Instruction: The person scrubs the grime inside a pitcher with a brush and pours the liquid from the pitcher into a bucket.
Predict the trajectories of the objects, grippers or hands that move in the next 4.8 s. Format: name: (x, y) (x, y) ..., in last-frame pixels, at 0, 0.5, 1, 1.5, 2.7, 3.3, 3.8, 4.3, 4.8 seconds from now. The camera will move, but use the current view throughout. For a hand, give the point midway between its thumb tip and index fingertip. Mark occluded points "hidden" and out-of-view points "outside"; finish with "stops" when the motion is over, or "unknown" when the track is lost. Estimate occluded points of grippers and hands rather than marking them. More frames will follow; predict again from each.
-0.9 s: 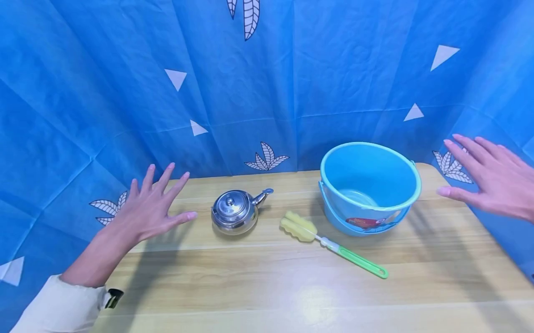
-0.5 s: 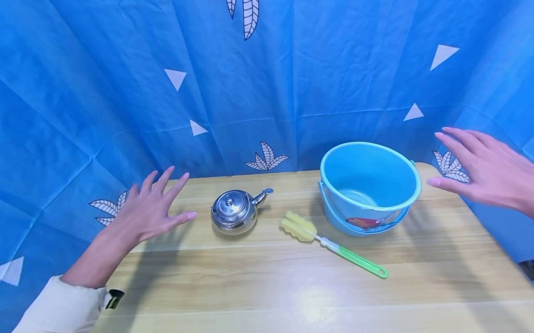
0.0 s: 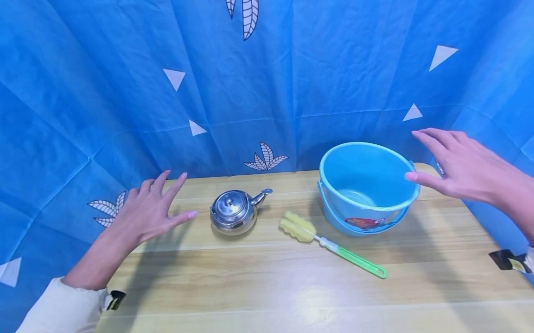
left hand: (185, 194) (186, 195) (185, 198) (187, 201) (190, 209) (191, 212) (196, 213) (199, 214) (203, 215)
right hand: (409, 153) (386, 154) (359, 158) (335, 164) (278, 183) (264, 192) (257, 197) (252, 199) (247, 201)

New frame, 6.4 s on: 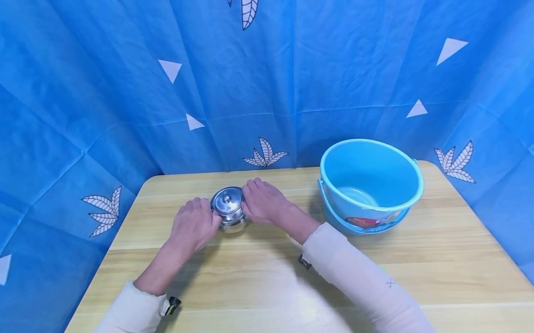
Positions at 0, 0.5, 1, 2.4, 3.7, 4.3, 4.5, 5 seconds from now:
stainless steel teapot: (229, 210) (230, 212) (233, 216) (244, 228) (256, 239) (262, 245) stops
round steel teapot lid: (228, 199) (228, 202) (232, 206) (242, 218) (254, 230) (260, 236) stops
left hand: (205, 215) (206, 219) (209, 223) (219, 233) (230, 245) (236, 251) stops
right hand: (242, 200) (243, 201) (246, 205) (258, 220) (270, 233) (277, 240) (280, 243) (281, 243)

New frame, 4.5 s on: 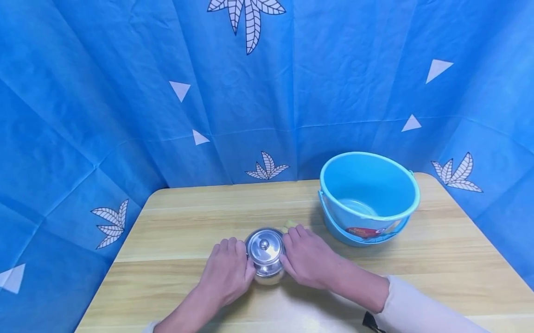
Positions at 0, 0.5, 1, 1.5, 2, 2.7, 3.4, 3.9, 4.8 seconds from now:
stainless steel teapot: (266, 254) (266, 255) (271, 259) (277, 261) (281, 264) stops
round steel teapot lid: (264, 246) (266, 246) (271, 250) (277, 252) (281, 253) stops
left hand: (240, 261) (241, 262) (246, 265) (251, 267) (256, 268) stops
right hand: (282, 252) (283, 252) (288, 255) (294, 258) (299, 259) (300, 260) (299, 259) (301, 256) (280, 250)

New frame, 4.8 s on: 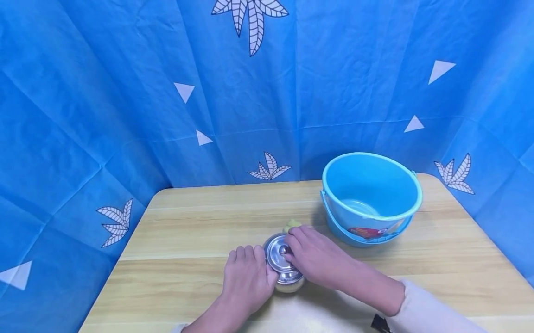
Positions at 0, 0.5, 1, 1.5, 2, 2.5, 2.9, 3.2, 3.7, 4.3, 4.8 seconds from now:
round steel teapot lid: (284, 253) (284, 253) (284, 253) (284, 253) (285, 253) (286, 252) (290, 247) (295, 244) (302, 245) (321, 242) (335, 242)
right hand: (282, 250) (276, 252) (281, 251) (282, 251) (281, 251) (280, 250) (282, 245) (288, 242) (295, 244) (312, 240) (328, 240)

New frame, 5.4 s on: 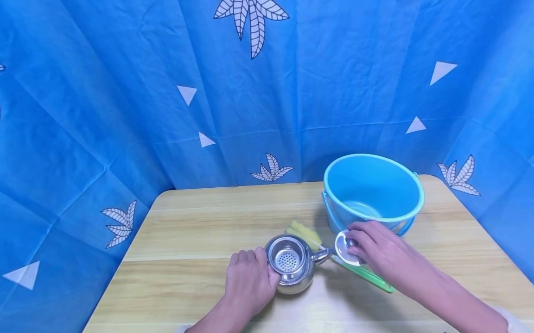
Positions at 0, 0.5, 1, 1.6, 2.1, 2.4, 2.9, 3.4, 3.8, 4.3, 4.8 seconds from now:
round steel teapot lid: (351, 248) (365, 252) (375, 254) (384, 256) (396, 259) (400, 259) (409, 258) (418, 259) (423, 259) stops
right hand: (345, 246) (359, 253) (368, 253) (377, 257) (390, 256) (393, 256) (403, 257) (414, 256) (420, 256) stops

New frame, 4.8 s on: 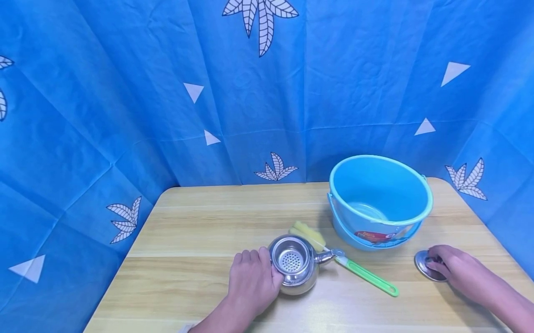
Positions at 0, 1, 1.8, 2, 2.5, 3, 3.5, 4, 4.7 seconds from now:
right hand: (428, 262) (423, 261) (394, 264) (389, 265) (372, 264) (355, 260) (342, 259) (330, 254) (309, 248)

